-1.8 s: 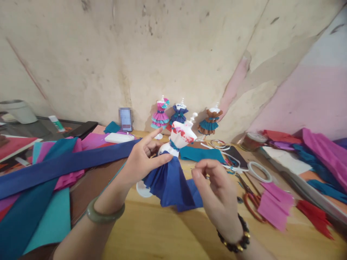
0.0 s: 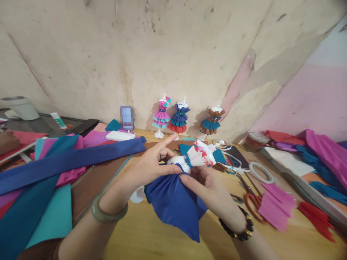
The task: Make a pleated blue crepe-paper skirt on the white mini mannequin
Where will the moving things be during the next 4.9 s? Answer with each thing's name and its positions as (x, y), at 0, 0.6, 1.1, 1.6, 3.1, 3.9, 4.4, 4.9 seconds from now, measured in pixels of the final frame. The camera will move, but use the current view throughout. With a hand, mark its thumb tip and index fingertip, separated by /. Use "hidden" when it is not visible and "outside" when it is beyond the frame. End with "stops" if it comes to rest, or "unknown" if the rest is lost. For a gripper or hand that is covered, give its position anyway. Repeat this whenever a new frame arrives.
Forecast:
white mini mannequin with floral bodice: (186, 162) (195, 159) (218, 147) (216, 147) (198, 137) (198, 137) (193, 140) (207, 136)
blue crepe-paper skirt piece: (176, 201) (183, 198) (204, 188) (202, 186) (184, 162) (184, 162) (184, 168) (187, 161)
left hand: (183, 169)/(177, 135) (180, 154)/(171, 130) (188, 180)/(190, 160) (175, 159)/(188, 156) (170, 154)/(162, 138) (163, 151)/(165, 146) (175, 158)/(176, 160) (171, 152)/(165, 156)
right hand: (180, 175)/(184, 179) (187, 170)/(193, 178) (211, 155)/(213, 162) (210, 153)/(207, 152) (191, 140)/(192, 146) (191, 141)/(193, 148) (185, 145)/(191, 157) (198, 139)/(199, 146)

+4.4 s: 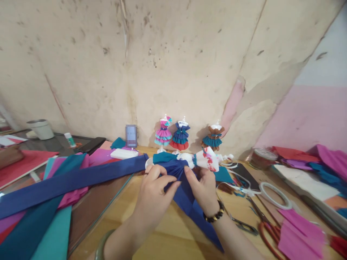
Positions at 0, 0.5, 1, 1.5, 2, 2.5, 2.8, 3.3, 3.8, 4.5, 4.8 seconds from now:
white mini mannequin with floral bodice: (193, 160) (206, 156) (204, 157) (201, 157) (176, 169) (175, 170) (174, 170) (171, 166) (171, 167) (166, 168) (164, 170)
blue crepe-paper skirt piece: (185, 191) (187, 182) (186, 182) (183, 181) (178, 206) (179, 205) (176, 205) (178, 202) (180, 205) (176, 207) (176, 212)
left hand: (175, 179)/(177, 181) (171, 172)/(166, 177) (169, 170)/(162, 164) (162, 163)/(155, 159) (174, 190)/(175, 163) (172, 188)/(164, 157) (173, 185)/(161, 155) (174, 182)/(158, 152) (176, 184)/(175, 165) (169, 180)/(170, 166) (167, 183)/(167, 169)
right hand: (185, 166)/(192, 178) (197, 159)/(200, 166) (195, 160)/(197, 166) (193, 161)/(195, 168) (173, 181)/(178, 186) (173, 179)/(178, 182) (171, 178)/(174, 180) (176, 173)/(170, 169) (174, 178)/(169, 168) (175, 181)/(175, 178) (174, 192)/(181, 193)

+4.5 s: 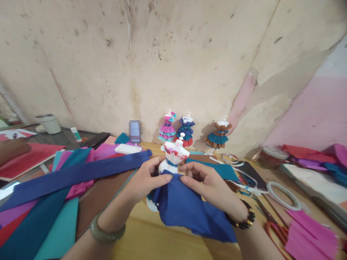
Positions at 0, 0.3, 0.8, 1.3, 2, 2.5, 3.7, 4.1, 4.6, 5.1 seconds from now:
blue crepe-paper skirt piece: (181, 203) (181, 208) (182, 208) (175, 203) (180, 207) (180, 210) (181, 211) (180, 208) (180, 207) (182, 210)
left hand: (173, 176)/(175, 162) (171, 179)/(171, 165) (171, 179)/(173, 169) (173, 177)/(168, 147) (173, 174)/(171, 154) (174, 179)/(175, 169) (174, 179)/(174, 163) (176, 178)/(177, 164) (177, 179)/(178, 166) (176, 180)/(177, 169)
right hand: (180, 177)/(179, 174) (179, 188)/(186, 189) (177, 188)/(181, 189) (176, 192)/(177, 186) (181, 180)/(180, 189) (179, 184)/(179, 184) (179, 186)/(181, 191) (178, 180)/(182, 189) (179, 181)/(182, 187) (182, 182)/(179, 184)

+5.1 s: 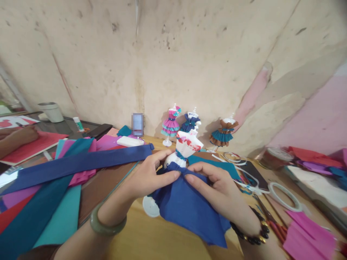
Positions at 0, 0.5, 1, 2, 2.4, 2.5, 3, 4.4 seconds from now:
white mini mannequin with floral bodice: (181, 157) (182, 159) (182, 158) (183, 159) (183, 159) (183, 159) (177, 156) (169, 149)
blue crepe-paper skirt piece: (186, 204) (185, 205) (184, 205) (187, 201) (187, 201) (187, 201) (179, 196) (167, 177)
left hand: (181, 174)/(181, 163) (182, 176)/(181, 167) (183, 176)/(185, 154) (183, 175)/(185, 164) (183, 176)/(186, 156) (183, 177)/(187, 157) (180, 165)/(178, 162) (171, 155)/(171, 150)
right hand: (186, 176)/(184, 178) (185, 179)/(184, 180) (186, 178)/(183, 180) (187, 174)/(186, 176) (185, 174)/(188, 175) (185, 174)/(189, 175) (184, 174)/(187, 165) (159, 197)/(156, 201)

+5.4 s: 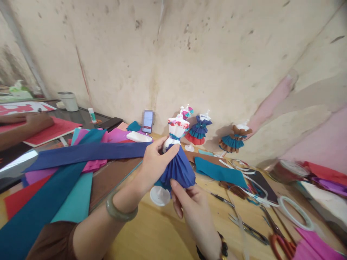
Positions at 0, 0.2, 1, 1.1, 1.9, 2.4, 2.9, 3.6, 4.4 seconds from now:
white mini mannequin with floral bodice: (174, 139) (168, 135) (171, 136) (173, 138) (167, 134) (168, 134) (169, 137) (170, 138) (171, 139)
blue crepe-paper skirt piece: (178, 170) (174, 166) (177, 168) (178, 170) (172, 167) (173, 166) (170, 169) (172, 172) (172, 173)
small black thread snips: (251, 230) (251, 230) (251, 230) (251, 230) (251, 230) (252, 236) (253, 243) (171, 199) (172, 191)
left hand: (178, 144)/(176, 143) (174, 140)/(172, 138) (176, 142)/(174, 143) (178, 145)/(176, 146) (171, 141)/(170, 141) (174, 140)/(171, 138) (173, 145)/(173, 144) (174, 146)/(173, 147) (175, 147)/(174, 148)
right hand: (170, 179)/(174, 201) (166, 184)/(166, 202) (164, 183)/(169, 201) (165, 182)/(171, 211) (234, 198)/(229, 199) (263, 243)/(246, 232) (254, 236)/(235, 221) (181, 196)/(190, 210) (176, 186)/(191, 201)

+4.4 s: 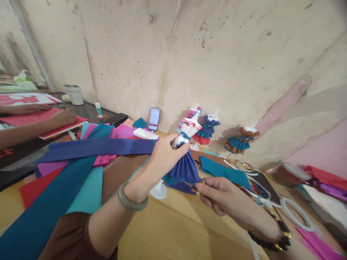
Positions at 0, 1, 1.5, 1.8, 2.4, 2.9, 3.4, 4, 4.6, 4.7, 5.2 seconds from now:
small black thread snips: (194, 187) (195, 188) (196, 188) (195, 188) (194, 188) (198, 190) (196, 189) (199, 193) (198, 191) (199, 195) (201, 187)
right hand: (191, 182)/(203, 198) (193, 184)/(199, 197) (192, 183)/(197, 196) (194, 183)/(198, 197) (191, 184)/(201, 199) (195, 185)/(201, 200) (192, 185)/(193, 195) (195, 188)/(194, 200) (195, 189)/(200, 204) (195, 193)/(200, 208) (195, 185)/(200, 199)

